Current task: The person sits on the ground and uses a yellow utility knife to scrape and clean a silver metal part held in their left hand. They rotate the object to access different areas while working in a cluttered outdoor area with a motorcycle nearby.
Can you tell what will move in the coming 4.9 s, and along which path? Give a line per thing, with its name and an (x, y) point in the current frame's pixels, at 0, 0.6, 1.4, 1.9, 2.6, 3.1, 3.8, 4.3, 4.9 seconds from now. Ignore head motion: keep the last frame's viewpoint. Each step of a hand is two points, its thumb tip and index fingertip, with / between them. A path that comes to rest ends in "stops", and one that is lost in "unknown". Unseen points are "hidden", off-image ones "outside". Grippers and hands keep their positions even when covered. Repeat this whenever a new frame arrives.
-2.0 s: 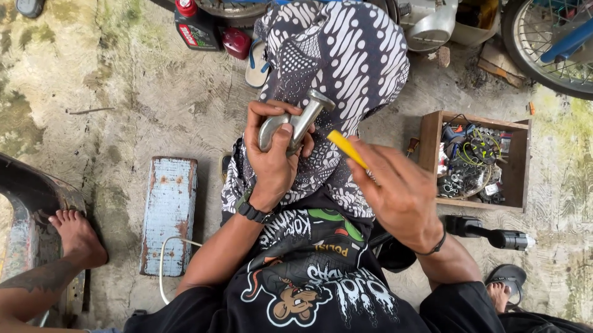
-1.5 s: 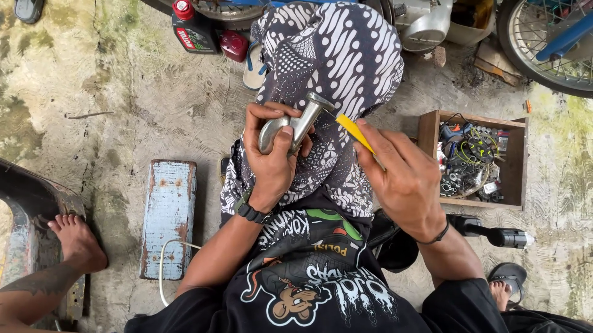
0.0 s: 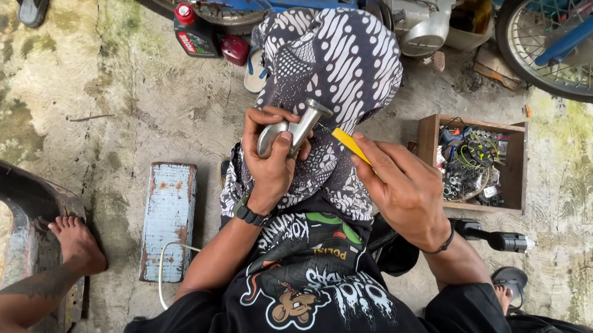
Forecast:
yellow utility knife: (358, 153) (356, 145) (354, 149) (355, 142) (356, 141) (349, 148) (343, 154) (338, 160) (340, 161)
right hand: (357, 159)/(353, 139) (358, 154)/(354, 133) (356, 160)/(351, 137) (353, 152)/(356, 126) (355, 155)/(357, 127) (348, 161)/(349, 133) (342, 167)/(346, 142) (336, 171)/(339, 147) (338, 167)/(344, 145)

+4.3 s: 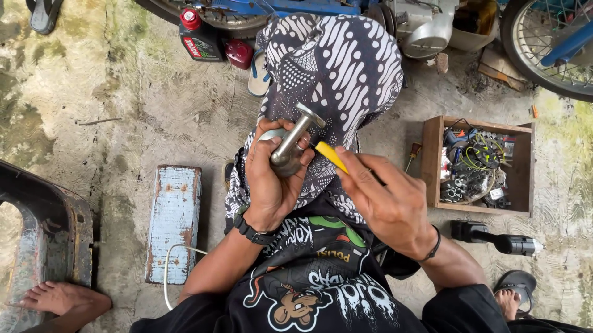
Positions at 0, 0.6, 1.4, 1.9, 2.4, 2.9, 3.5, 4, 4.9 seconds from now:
silver metal intake pipe: (290, 142) (289, 144) (289, 152) (284, 157) (281, 148) (277, 146) (273, 153) (267, 158) (266, 162)
yellow utility knife: (341, 165) (343, 165) (352, 163) (375, 174) (361, 163) (346, 167) (339, 180) (338, 183) (343, 174)
left hand: (281, 138)/(277, 130) (280, 138)/(278, 131) (277, 154)/(267, 143) (268, 163)/(259, 144) (261, 149)/(265, 128) (262, 149)/(260, 137) (257, 158)/(252, 144) (252, 165)/(247, 153) (253, 171)/(247, 156)
right hand: (339, 175)/(341, 152) (341, 171)/(347, 149) (347, 170)/(349, 151) (366, 174)/(375, 156) (355, 163)/(354, 142) (342, 180)/(343, 152) (337, 191)/(338, 169) (335, 193)/(337, 174) (340, 186)/(343, 165)

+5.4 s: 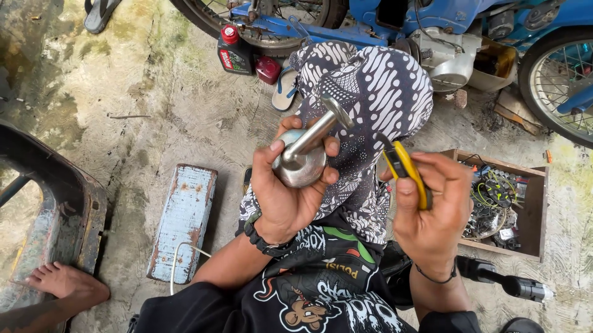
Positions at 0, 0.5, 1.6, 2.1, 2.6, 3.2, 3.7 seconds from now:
silver metal intake pipe: (308, 148) (319, 144) (324, 148) (331, 166) (333, 172) (337, 176) (332, 162)
yellow utility knife: (406, 173) (419, 179) (435, 224) (421, 236) (397, 246) (410, 251) (426, 235)
left hand: (279, 145)/(297, 129) (296, 132)/(311, 129) (309, 177)/(317, 145) (315, 190)/(310, 172) (318, 200)/(313, 176) (321, 204)/(319, 179) (317, 186)/(310, 160)
right hand: (406, 180)/(420, 159) (434, 179)/(434, 177) (417, 216)/(436, 195) (397, 230)/(423, 204) (361, 234)/(384, 213) (376, 233)/(400, 214) (413, 235)/(436, 210)

